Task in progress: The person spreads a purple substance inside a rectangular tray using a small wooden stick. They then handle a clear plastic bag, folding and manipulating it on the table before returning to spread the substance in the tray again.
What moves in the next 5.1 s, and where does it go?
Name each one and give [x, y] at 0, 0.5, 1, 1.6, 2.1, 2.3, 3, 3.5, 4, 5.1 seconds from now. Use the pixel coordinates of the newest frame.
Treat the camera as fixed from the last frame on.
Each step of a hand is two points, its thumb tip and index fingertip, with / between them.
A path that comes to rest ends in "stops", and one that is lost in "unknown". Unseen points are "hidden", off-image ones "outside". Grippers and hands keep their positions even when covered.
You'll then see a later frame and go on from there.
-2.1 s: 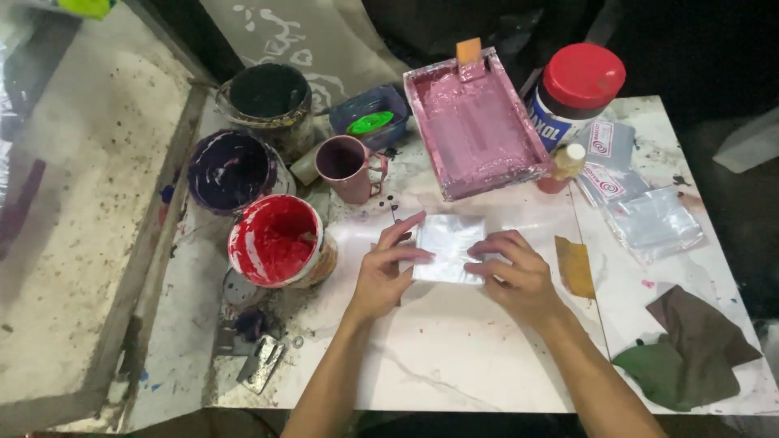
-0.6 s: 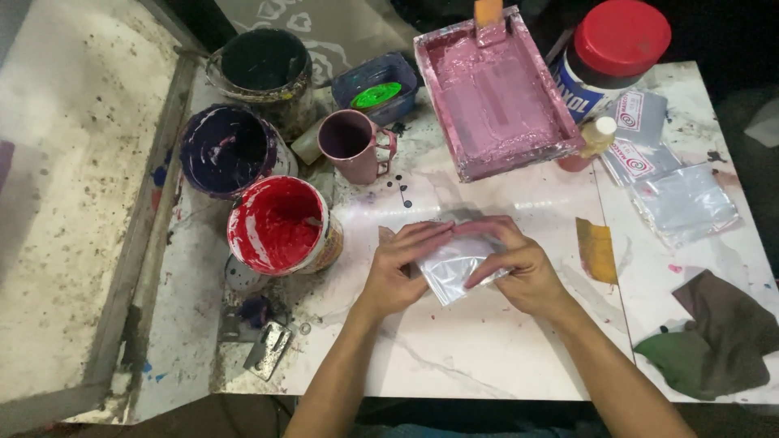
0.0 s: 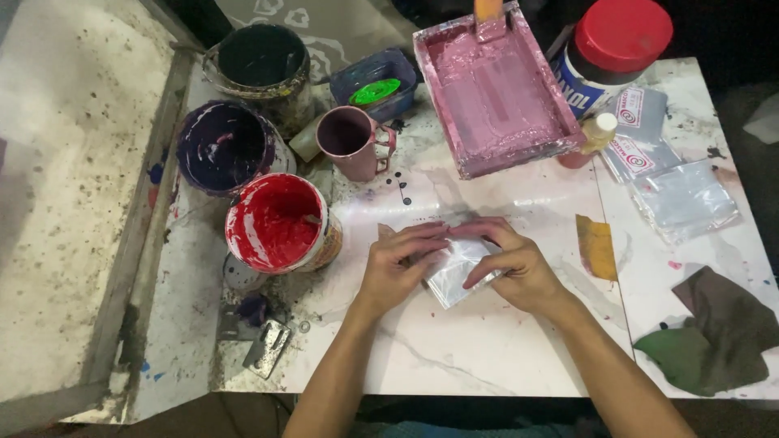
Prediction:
stack of small clear plastic bags: [459, 269] [465, 256] [465, 249] [458, 257] [458, 259] [459, 259] [469, 258] [461, 263] [461, 255] [467, 252]
left hand: [445, 255]/[448, 245] [442, 248]/[436, 252] [448, 248]/[444, 244] [440, 249]/[437, 252] [435, 249]/[435, 251] [437, 247]/[433, 248] [456, 251]/[454, 250] [444, 250]/[444, 250] [443, 240]/[445, 229] [461, 264]/[449, 260]
right hand: [478, 268]/[463, 284] [471, 261]/[479, 194] [450, 264]/[442, 262] [447, 261]/[445, 289] [450, 259]/[443, 275] [449, 261]/[444, 277] [457, 255]/[460, 281] [450, 260]/[472, 289] [448, 250]/[468, 275] [452, 254]/[468, 251]

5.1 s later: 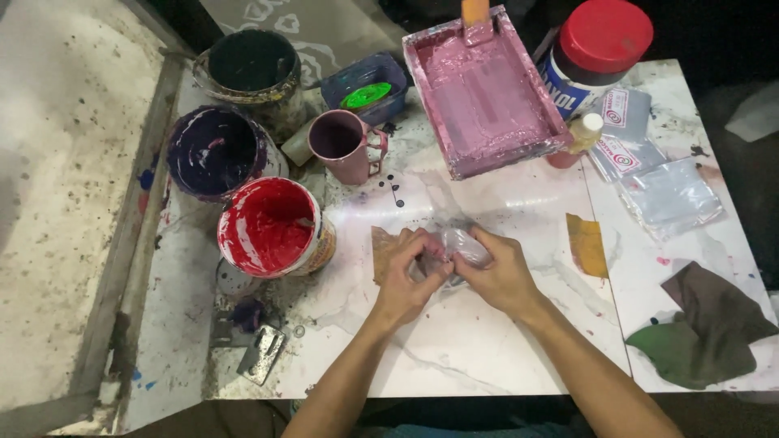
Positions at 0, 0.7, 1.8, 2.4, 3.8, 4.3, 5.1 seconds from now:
stack of small clear plastic bags: [460, 252] [460, 249] [450, 280] [454, 259] [484, 243] [491, 239] [463, 254]
small clear plastic wrapper: hidden hidden hidden hidden [431, 236] [438, 233] [497, 255]
left hand: [454, 264]/[442, 260] [458, 268]/[452, 275] [446, 268]/[452, 263] [461, 290]/[463, 285] [397, 225]/[396, 207] [416, 244]/[422, 244] [462, 277]/[458, 257]
right hand: [445, 255]/[461, 252] [458, 256]/[458, 251] [452, 256]/[439, 243] [461, 248]/[438, 234] [508, 235]/[503, 231] [519, 233]/[509, 227] [492, 245]/[483, 258]

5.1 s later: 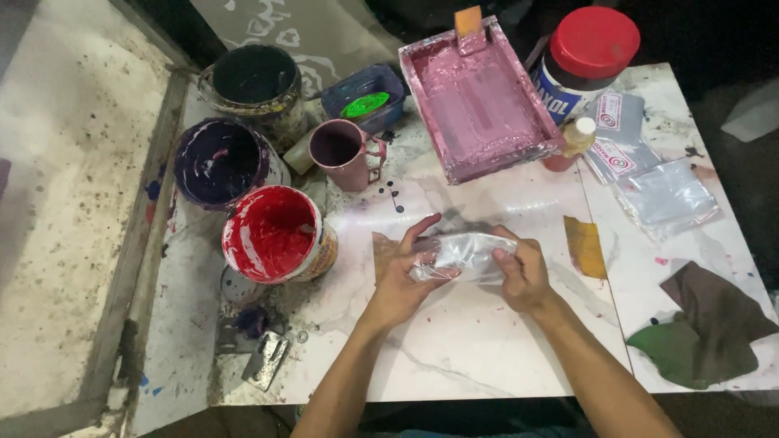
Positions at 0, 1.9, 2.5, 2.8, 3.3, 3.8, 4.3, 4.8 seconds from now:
stack of small clear plastic bags: [463, 257] [427, 265] [444, 224] [471, 200] [438, 212] [442, 217] [438, 216] [506, 218]
small clear plastic wrapper: [497, 257] outside hidden hidden hidden hidden hidden hidden
left hand: [462, 279]/[458, 260] [420, 228]/[415, 239] [433, 219]/[432, 209] [415, 205]/[426, 185] [435, 216]/[438, 185] [428, 208]/[438, 195] [416, 196]/[427, 189] [461, 237]/[460, 194]
right hand: [491, 247]/[483, 260] outside [452, 230]/[455, 217] [487, 216]/[485, 209] [481, 233]/[483, 195] [470, 231]/[475, 183] [472, 230]/[467, 193] [532, 229]/[530, 189]

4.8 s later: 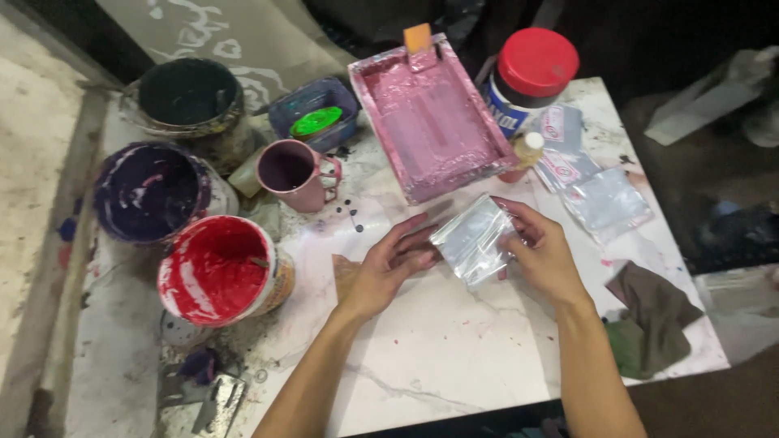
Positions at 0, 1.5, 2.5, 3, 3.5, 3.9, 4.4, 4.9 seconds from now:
stack of small clear plastic bags: [476, 240] [598, 198] stops
long clear plastic bag: [607, 206] [618, 201] [637, 264] [674, 252] [540, 276] [423, 297] [451, 232] [443, 231]
left hand: [430, 257]/[425, 212] [430, 262]/[439, 246] [427, 260]/[437, 243] [425, 260]/[436, 244] [437, 275]/[443, 239] [452, 330]/[462, 288] [388, 256]/[384, 240] [366, 224]/[370, 223]
right hand: [497, 242]/[492, 202] [655, 176]/[688, 149] [679, 290]/[679, 297] [766, 239]/[771, 245] unknown

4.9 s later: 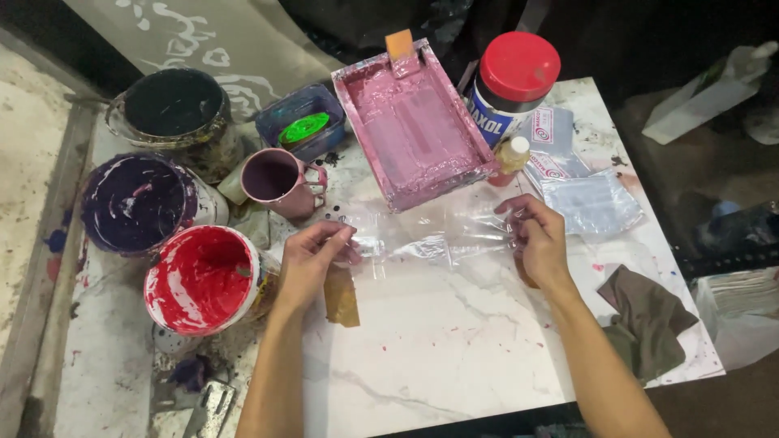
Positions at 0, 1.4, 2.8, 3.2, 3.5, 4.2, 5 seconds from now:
long clear plastic bag: [428, 237] [426, 291] [449, 297] [484, 403] [427, 402] [452, 366] [421, 281]
left hand: [350, 231]/[355, 230] [341, 293]/[338, 288] [344, 308]/[313, 261] outside/[401, 375] [348, 415]/[367, 384] [345, 357]/[353, 339] [355, 309]/[343, 285]
right hand: [522, 223]/[506, 208] [517, 261]/[519, 256] [581, 271]/[582, 264] outside/[382, 417] outside/[425, 366] [564, 337]/[568, 338] [488, 277]/[488, 244]

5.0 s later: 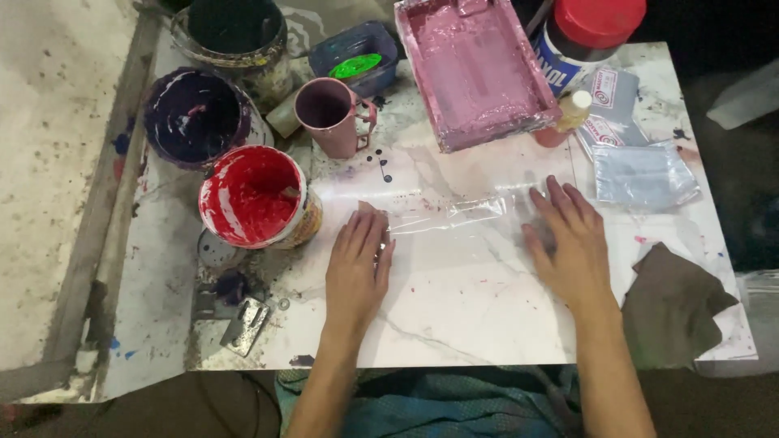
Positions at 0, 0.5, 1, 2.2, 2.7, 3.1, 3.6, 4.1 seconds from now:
long clear plastic bag: [460, 225] [464, 232] [468, 235] [466, 238] [464, 237] [461, 234] [454, 231] [454, 240]
pink rectangular screen-printing tray: [476, 68] [476, 68] [476, 68] [476, 68] [476, 68] [476, 68] [475, 61] [457, 134]
left hand: [393, 244]/[383, 220] [387, 245]/[371, 211] [376, 245]/[372, 214] [391, 250]/[380, 222] [363, 245]/[369, 219] [359, 242]/[364, 219] [357, 240]/[361, 217] [348, 244]/[354, 221]
right hand: [527, 229]/[531, 196] [522, 244]/[548, 198] [589, 262]/[624, 227] [539, 272]/[544, 226] [548, 266]/[562, 220] [588, 145]/[571, 135] [562, 103]/[541, 118] [537, 213]/[517, 225]

